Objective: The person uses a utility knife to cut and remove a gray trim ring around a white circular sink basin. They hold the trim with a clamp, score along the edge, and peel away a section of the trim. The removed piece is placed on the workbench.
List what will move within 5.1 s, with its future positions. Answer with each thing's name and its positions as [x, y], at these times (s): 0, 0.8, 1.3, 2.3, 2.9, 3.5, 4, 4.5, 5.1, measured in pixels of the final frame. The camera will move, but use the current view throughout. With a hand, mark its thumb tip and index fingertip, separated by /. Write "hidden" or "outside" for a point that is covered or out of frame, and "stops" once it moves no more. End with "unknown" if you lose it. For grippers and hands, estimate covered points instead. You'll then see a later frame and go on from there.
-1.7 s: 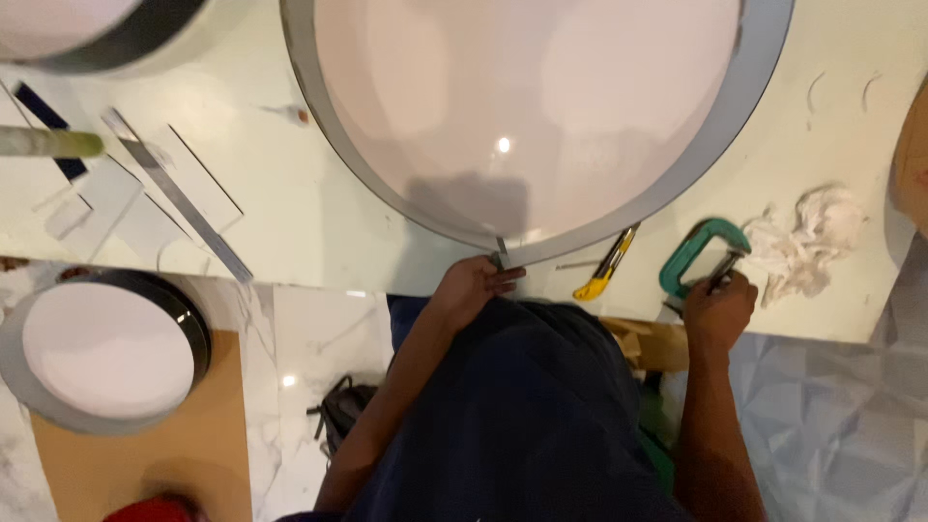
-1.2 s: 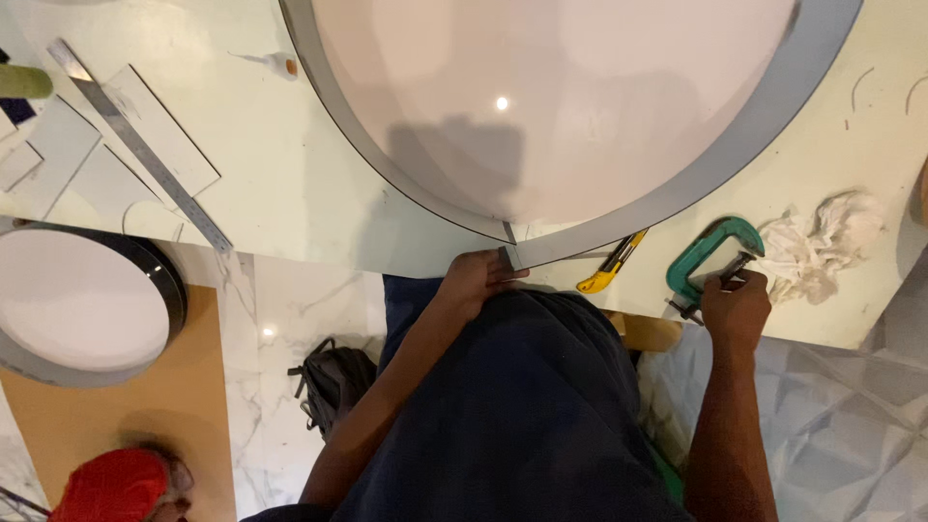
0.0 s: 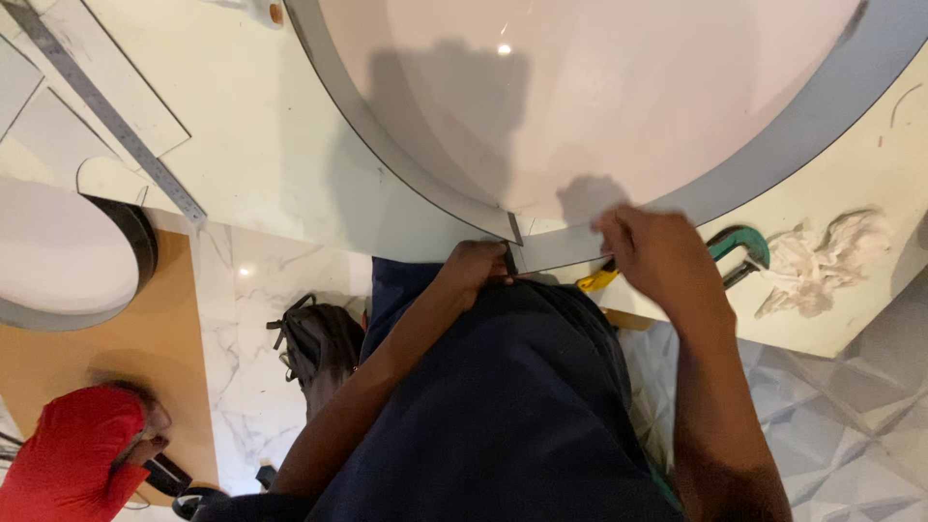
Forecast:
yellow utility knife: [599, 277] [599, 277] [599, 277] [599, 277] [595, 285] [686, 280] [622, 304] [567, 271] [531, 259]
large gray trim ring: [718, 191] [724, 182] [721, 193] [730, 188] [719, 196] [700, 202] [692, 195] [696, 192] [688, 187]
left hand: [511, 242]/[515, 254] [512, 243]/[512, 251] [512, 246]/[510, 257] [518, 253]/[512, 261] [517, 244]/[515, 259] [540, 298]/[523, 264] [525, 311]/[513, 264] [535, 304]/[517, 258] [544, 299]/[524, 250]
right hand: [598, 225]/[607, 240] [557, 207]/[551, 207] [518, 194]/[493, 177] [709, 228]/[706, 248] [597, 274]/[614, 279] [678, 300]/[684, 292] [655, 331]/[655, 294] [588, 296]/[590, 270] [545, 289]/[542, 265]

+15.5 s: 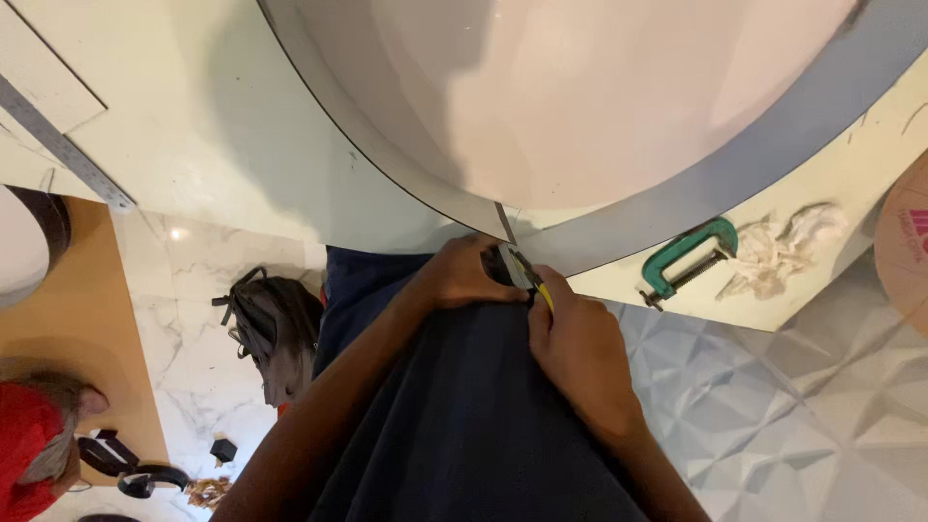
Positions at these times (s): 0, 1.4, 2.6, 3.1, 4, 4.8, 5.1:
yellow utility knife: [536, 283] [530, 269] [531, 272] [545, 303] [553, 338] [553, 313] [548, 310]
large gray trim ring: [700, 188] [696, 188] [701, 193] [701, 192] [705, 203] [702, 199] [699, 207]
left hand: [541, 296]/[513, 241] [539, 300]/[510, 244] [537, 300]/[512, 246] [543, 301]/[514, 243] [523, 312]/[511, 258] [528, 307]/[500, 245] [537, 313]/[507, 248]
right hand: [544, 299]/[538, 271] [535, 284]/[529, 260] [535, 283]/[531, 257] [549, 321]/[544, 288] [555, 370]/[555, 320] [561, 328]/[554, 293] [553, 323]/[547, 292]

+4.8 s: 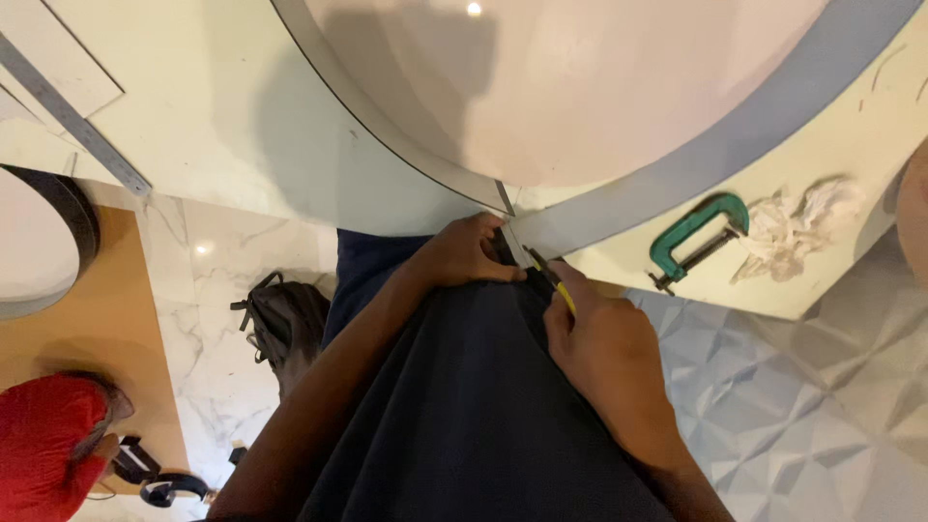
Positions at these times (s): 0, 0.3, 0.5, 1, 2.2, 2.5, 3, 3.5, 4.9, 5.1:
yellow utility knife: [555, 284] [550, 281] [551, 286] [560, 277] [534, 250] [549, 278] [599, 325] [560, 309] [555, 300] [571, 324]
large gray trim ring: [703, 165] [700, 173] [704, 171] [698, 169] [699, 172] [693, 170] [691, 173] [702, 178] [699, 182] [702, 190]
left hand: [530, 280]/[503, 226] [539, 286]/[511, 228] [544, 285]/[515, 229] [530, 279]/[503, 226] [540, 283]/[510, 226] [539, 284]/[510, 230] [520, 284]/[513, 241] stops
right hand: [562, 298]/[556, 265] [554, 293]/[549, 265] [552, 297]/[547, 269] [565, 298]/[564, 262] [538, 264]/[536, 239] [551, 294]/[548, 264] [604, 354]/[596, 300] [560, 331]/[561, 289] [557, 309]/[553, 283] [564, 336]/[566, 312]

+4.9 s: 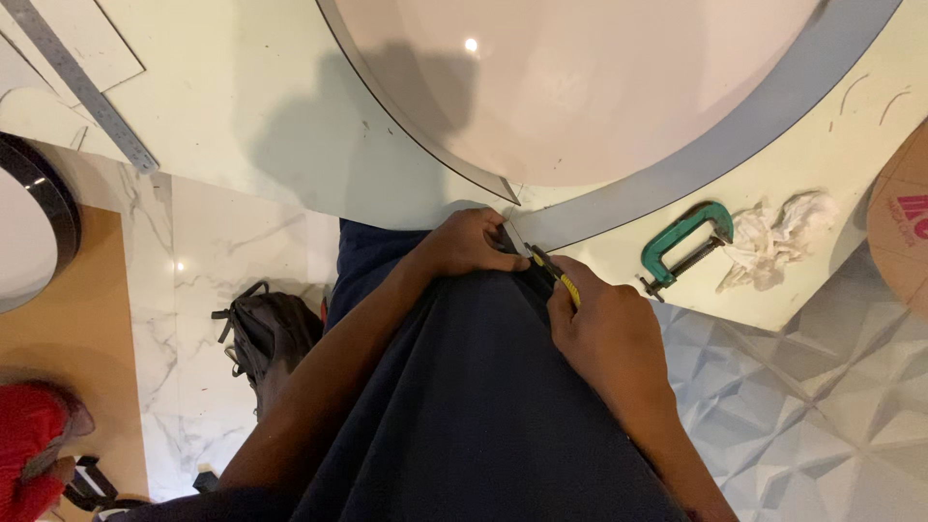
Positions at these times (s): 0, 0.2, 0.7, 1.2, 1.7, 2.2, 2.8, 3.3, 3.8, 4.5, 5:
yellow utility knife: [558, 276] [574, 300] [564, 281] [561, 297] [567, 306] [562, 294] [563, 288] [568, 295] [632, 334] [611, 246] [599, 238]
right hand: [561, 283]/[556, 261] [567, 310]/[568, 290] [567, 293]/[563, 267] [558, 310]/[551, 278] [567, 333]/[569, 289] [562, 299]/[555, 271] [563, 298]/[557, 270] [565, 302]/[562, 275] [632, 357]/[636, 330] [617, 251]/[621, 240] [606, 245]/[617, 234]

